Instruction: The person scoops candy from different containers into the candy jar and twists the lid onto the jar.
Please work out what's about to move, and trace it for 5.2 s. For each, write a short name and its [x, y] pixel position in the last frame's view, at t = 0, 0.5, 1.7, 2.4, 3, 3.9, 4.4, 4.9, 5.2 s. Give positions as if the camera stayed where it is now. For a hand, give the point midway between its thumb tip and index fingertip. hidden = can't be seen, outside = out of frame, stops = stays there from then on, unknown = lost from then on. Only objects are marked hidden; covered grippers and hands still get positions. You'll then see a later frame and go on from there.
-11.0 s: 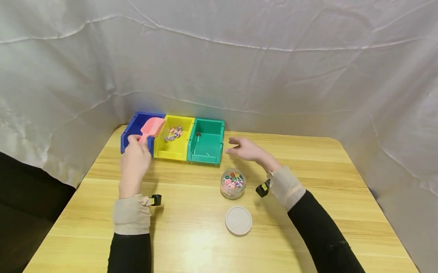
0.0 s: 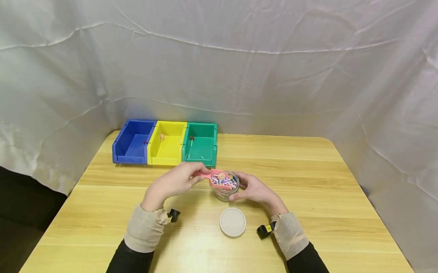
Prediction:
pink plastic scoop: [217, 178] [219, 178] [219, 173] [217, 172] [207, 160] [164, 143] [167, 151] stops
left hand: [208, 177] [213, 173] [211, 167] [210, 166] [197, 154] [156, 145] [162, 152] [165, 156] [167, 158]

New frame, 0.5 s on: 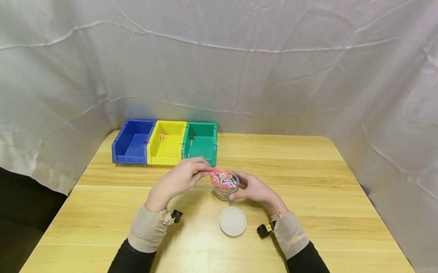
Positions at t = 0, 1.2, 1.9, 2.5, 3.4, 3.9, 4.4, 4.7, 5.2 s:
pink plastic scoop: [219, 177] [219, 172] [217, 171] [206, 160] [163, 142] [167, 150] stops
left hand: [213, 172] [211, 166] [210, 165] [196, 154] [156, 145] [162, 152] [165, 156] [167, 157] [166, 153]

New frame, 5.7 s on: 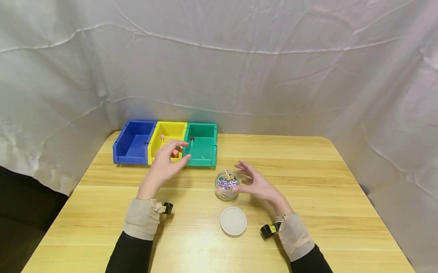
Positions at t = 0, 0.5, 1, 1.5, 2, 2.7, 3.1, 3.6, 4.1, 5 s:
round white jar lid: [233, 221] [233, 221] [233, 221] [230, 222] [230, 223] [232, 204] [233, 176] [231, 169] [228, 178] [228, 180]
left hand: [191, 151] [216, 169] [222, 180] stops
right hand: [237, 175] [236, 196] [231, 218] [226, 228] [229, 228] [228, 202] [231, 176] [231, 166] [224, 177] [223, 183]

